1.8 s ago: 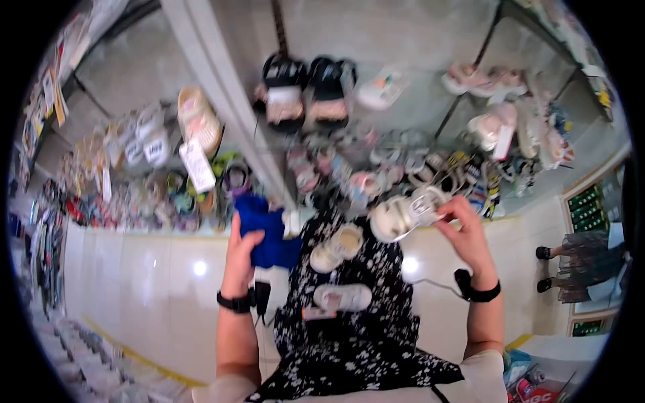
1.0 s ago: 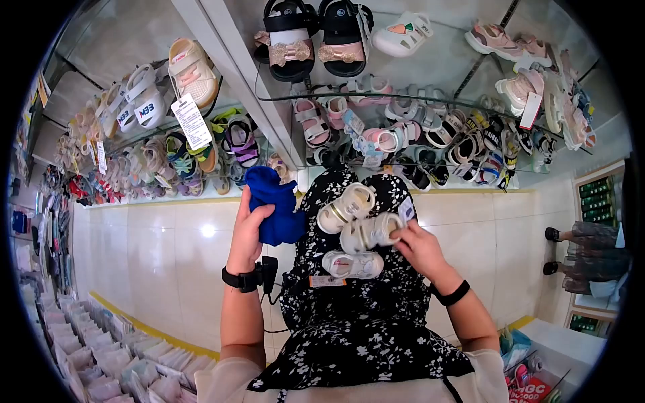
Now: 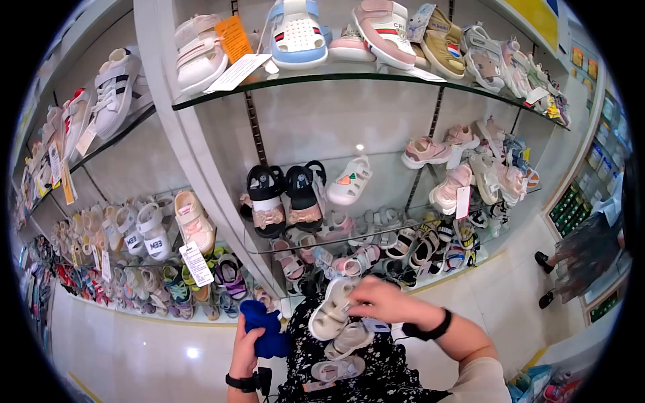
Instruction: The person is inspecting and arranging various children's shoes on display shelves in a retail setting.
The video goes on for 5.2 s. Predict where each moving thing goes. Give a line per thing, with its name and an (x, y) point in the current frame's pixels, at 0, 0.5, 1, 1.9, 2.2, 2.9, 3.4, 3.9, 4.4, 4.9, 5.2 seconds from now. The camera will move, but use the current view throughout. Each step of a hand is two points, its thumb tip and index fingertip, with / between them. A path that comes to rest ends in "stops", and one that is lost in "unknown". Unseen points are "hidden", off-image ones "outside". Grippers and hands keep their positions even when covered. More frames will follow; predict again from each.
blue cloth: (265, 328) (278, 316) (268, 317) (266, 327) (267, 328) (273, 322) (277, 319) (279, 310) (296, 289) (369, 281) (387, 289)
cream sandal with lavender tag: (351, 340) (351, 340) (351, 340) (351, 340) (345, 340) (402, 231) (395, 181) stops
cream sandal: (334, 308) (394, 176) (386, 175) (388, 171) (388, 171) (388, 171) hidden hidden hidden hidden hidden
left hand: (261, 331)/(253, 310) (274, 318)/(266, 294) (264, 318)/(255, 294) (262, 327)/(254, 307) (264, 328)/(256, 309) (270, 322)/(264, 301) (271, 317)/(265, 297) (276, 311)/(271, 296) (297, 306)/(288, 283) (371, 292)/(366, 275) (378, 289)/(371, 266)
right hand: (352, 314)/(356, 305) (402, 165)/(402, 160) (389, 157)/(392, 155) (346, 365)/(327, 362) (349, 348)/(342, 340) (429, 231)/(422, 214) (417, 176)/(407, 165) (420, 177)/(411, 163) (452, 201)/(447, 185) (460, 256)/(453, 246) (405, 297)/(396, 269)

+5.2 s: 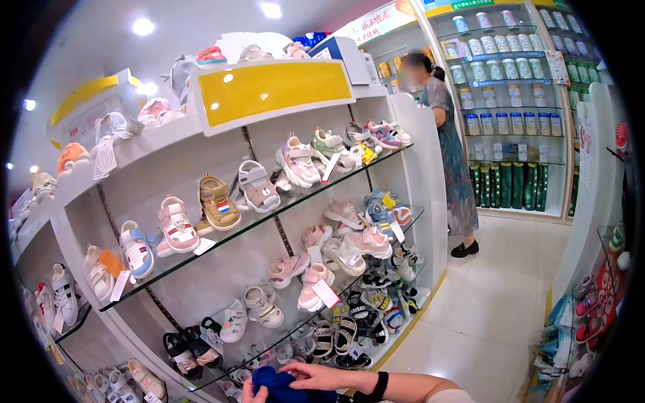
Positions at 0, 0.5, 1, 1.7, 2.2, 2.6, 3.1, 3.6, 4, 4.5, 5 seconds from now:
blue cloth: (276, 386) outside (296, 374) (294, 364) (292, 374) (280, 376) (274, 368) (302, 385) (339, 367) (338, 371) (345, 384)
left hand: (263, 388)/(257, 374) outside/(257, 392) (258, 401)/(255, 392) (314, 393)/(310, 385) (268, 379)/(273, 375) (246, 365)/(249, 350) (236, 359)/(251, 352) (270, 397)/(274, 390) outside outside outside
right hand: (291, 386)/(280, 370) (293, 397)/(283, 393) (307, 351)/(300, 348) (300, 358)/(295, 348) (319, 351)/(316, 341) (316, 381)/(316, 375) (297, 387)/(288, 371) (311, 379)/(300, 369) (355, 344)/(333, 343) (348, 354)/(334, 353) (355, 368)/(341, 369)

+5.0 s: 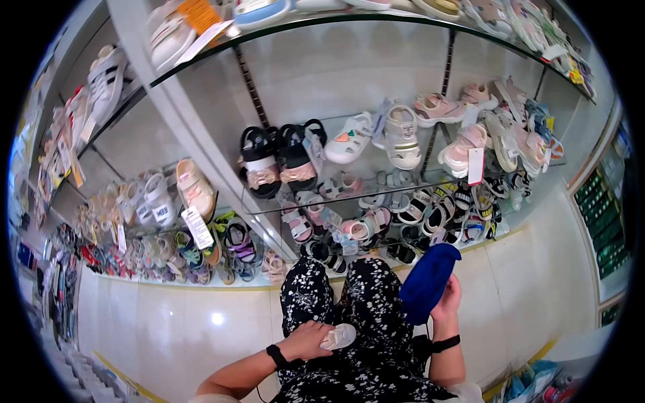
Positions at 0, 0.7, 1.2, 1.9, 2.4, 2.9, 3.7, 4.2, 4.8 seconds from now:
blue cloth: (428, 282) (412, 288) (404, 298) (406, 303) (385, 247) (360, 198) (413, 240) (465, 235) (492, 179)
white bunny shoe with orange tag: (334, 338) (337, 246) (354, 246) (368, 267) (374, 178) (354, 135) (357, 143) (356, 147) (353, 146)
left hand: (330, 353)/(333, 328) (339, 270)/(319, 243) (349, 271)/(332, 239) (353, 279)/(356, 237) (357, 206)/(325, 169) (347, 186)/(339, 158) (359, 153)/(356, 125) (368, 155)/(361, 127) (363, 187)/(367, 171)
right hand: (450, 271)/(437, 263) (432, 262)/(413, 258) (406, 272)/(397, 259) (396, 276)/(386, 270) (391, 214)/(378, 204) (367, 171)/(358, 165) (427, 214)/(411, 209) (474, 208)/(469, 208) (485, 148)/(489, 127)

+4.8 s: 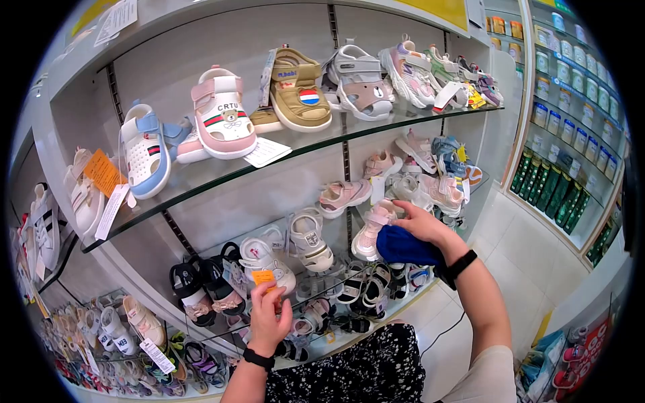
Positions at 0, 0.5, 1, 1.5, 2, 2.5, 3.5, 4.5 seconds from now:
blue cloth: (408, 248) (400, 249) (404, 313) (397, 341) (305, 359) (334, 347) (310, 364) (377, 206)
light pink sneaker with red and white tag: (374, 230) (371, 230) (344, 311) (290, 354) (285, 362) (288, 375) (288, 376) (313, 374)
left hand: (285, 302)/(282, 290) (287, 304)/(288, 297) (340, 326)/(328, 306) (252, 337)/(278, 327) (275, 356)/(278, 343) (264, 364)/(271, 348) (279, 365)/(281, 353) (311, 371)/(306, 347)
right hand: (393, 223)/(394, 199) (382, 228)/(382, 209) (358, 349)/(350, 344) (405, 310)/(389, 314) (303, 370)/(303, 349) (335, 329)/(331, 324) (308, 373)/(308, 359) (339, 197)/(333, 189)

